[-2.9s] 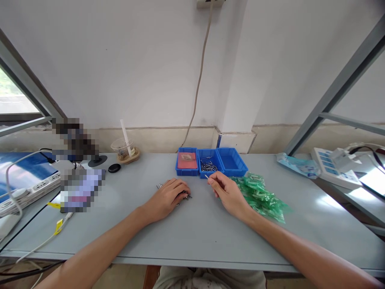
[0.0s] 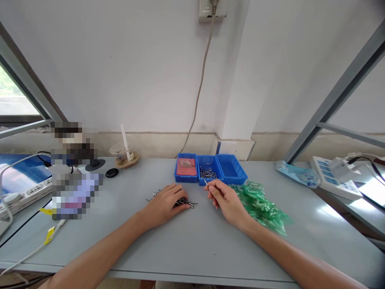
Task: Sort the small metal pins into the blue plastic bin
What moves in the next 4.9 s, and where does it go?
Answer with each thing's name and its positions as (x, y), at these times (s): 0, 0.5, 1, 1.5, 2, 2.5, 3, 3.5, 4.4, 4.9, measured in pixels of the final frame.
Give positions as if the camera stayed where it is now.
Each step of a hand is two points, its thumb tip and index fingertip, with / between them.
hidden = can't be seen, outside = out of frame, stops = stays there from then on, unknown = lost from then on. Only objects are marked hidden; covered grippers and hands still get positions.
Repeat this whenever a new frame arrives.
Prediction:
left hand: (190, 206)/(187, 203) (190, 208)/(188, 200) (189, 206)/(188, 201) (189, 208)/(194, 201) (190, 207)/(189, 203) (189, 206)/(190, 202) (189, 205)/(188, 196) (188, 205)/(187, 193) (185, 204)/(189, 201) (190, 211)/(192, 203)
right hand: (210, 186)/(206, 192) (209, 188)/(204, 193) (209, 188)/(205, 193) (209, 188)/(206, 190) (208, 188)/(206, 191) (208, 186)/(204, 190) (208, 185)/(211, 193) (198, 204)/(197, 194) (198, 205)/(202, 207) (198, 204)/(204, 207)

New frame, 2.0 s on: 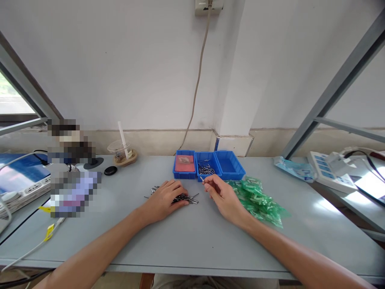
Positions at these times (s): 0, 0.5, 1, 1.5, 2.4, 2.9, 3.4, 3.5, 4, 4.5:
left hand: (189, 203)/(188, 198) (188, 201)/(188, 197) (187, 200)/(186, 192) (187, 201)/(186, 189) (183, 199)/(187, 197) (188, 206)/(191, 199) stops
right hand: (206, 184)/(204, 186) (207, 181)/(202, 186) (206, 180)/(209, 189) (196, 199)/(195, 189) (197, 200)/(201, 202) (197, 199)/(202, 202) (196, 200)/(201, 204) (197, 200)/(200, 205) (204, 190)/(201, 197) (199, 191)/(197, 195)

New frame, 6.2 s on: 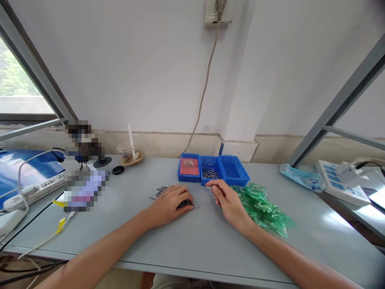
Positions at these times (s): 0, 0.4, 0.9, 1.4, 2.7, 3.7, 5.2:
small metal pin: (209, 188) (211, 186) (213, 183) (217, 181) (214, 180) (212, 177) (219, 168)
left hand: (193, 207)/(191, 204) (192, 207)/(190, 205) (192, 206)/(190, 204) (192, 206)/(190, 204) (191, 205)/(188, 205) (193, 207)/(189, 202) (193, 216)/(197, 192)
right hand: (214, 186)/(207, 186) (214, 184)/(210, 188) (216, 181)/(211, 186) (219, 180)/(215, 187) (213, 182)/(215, 186) (214, 179)/(213, 185) (223, 170)/(218, 172)

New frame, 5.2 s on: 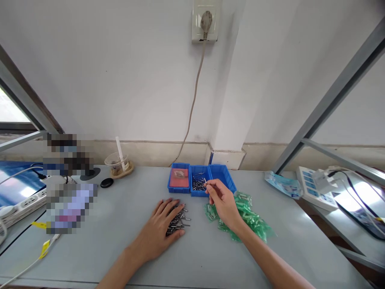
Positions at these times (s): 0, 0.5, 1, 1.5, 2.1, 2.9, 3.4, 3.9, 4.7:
small metal pin: (206, 183) (208, 180) (208, 185) (206, 186) (203, 189) (196, 197) (198, 192) (195, 192) (199, 190)
left hand: (181, 231)/(185, 207) (182, 230)/(192, 213) (181, 229)/(190, 210) (181, 227)/(187, 209) (181, 224)/(186, 209) (182, 228)/(185, 211) (181, 227)/(184, 210) (182, 226)/(183, 212) (185, 221)/(186, 214)
right hand: (209, 186)/(205, 186) (211, 184)/(206, 185) (212, 184)/(207, 186) (206, 189)/(205, 191) (203, 190)/(203, 193) (197, 201)/(201, 204) (199, 194)/(198, 198) (195, 195)/(197, 198) (201, 193)/(199, 198)

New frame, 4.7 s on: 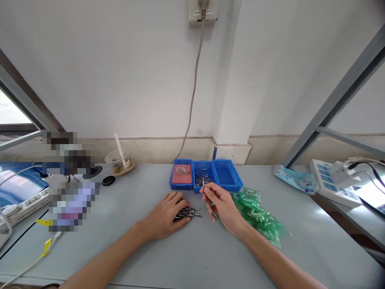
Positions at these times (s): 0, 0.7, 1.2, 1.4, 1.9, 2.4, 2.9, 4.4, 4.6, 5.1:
small metal pin: hidden hidden hidden hidden (193, 201) (196, 207) (201, 192) (207, 192) (205, 191) hidden
left hand: (188, 219)/(189, 211) (188, 217)/(189, 212) (187, 214)/(186, 210) (187, 214)/(186, 210) (187, 214)/(191, 203) (188, 216)/(190, 209) (188, 218)/(196, 209) (187, 219)/(191, 209) (186, 218)/(190, 209) (187, 216)/(188, 211)
right hand: (204, 188)/(202, 193) (210, 182)/(206, 186) (196, 209)/(196, 211) (196, 206)/(196, 211) (202, 198)/(200, 203) (204, 204)/(203, 209) (206, 187)/(208, 196) (207, 194)/(211, 196) (206, 196)/(210, 200) (197, 212)/(199, 206)

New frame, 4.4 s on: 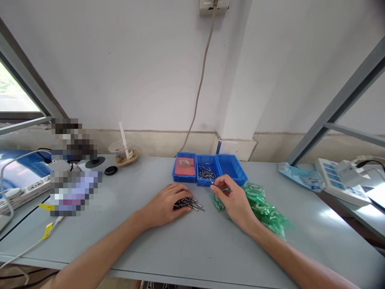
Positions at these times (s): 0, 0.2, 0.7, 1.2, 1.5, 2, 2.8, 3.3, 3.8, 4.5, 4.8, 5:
small metal pin: hidden hidden hidden (200, 198) (206, 192) (210, 193) (210, 182) hidden hidden hidden hidden hidden
small metal pin: hidden hidden hidden hidden (203, 205) (203, 205) (203, 205) (203, 205) (203, 190) (201, 193) (206, 181) (214, 175)
right hand: (212, 184)/(215, 187) (210, 186)/(215, 192) (200, 202)/(203, 197) (206, 200)/(200, 201) (206, 192)/(207, 193) (213, 183)/(220, 201) (211, 182)/(212, 193) (203, 194)/(204, 188) (210, 190)/(207, 194) (206, 193)/(205, 195) (209, 184)/(213, 196) (217, 176)/(214, 188)

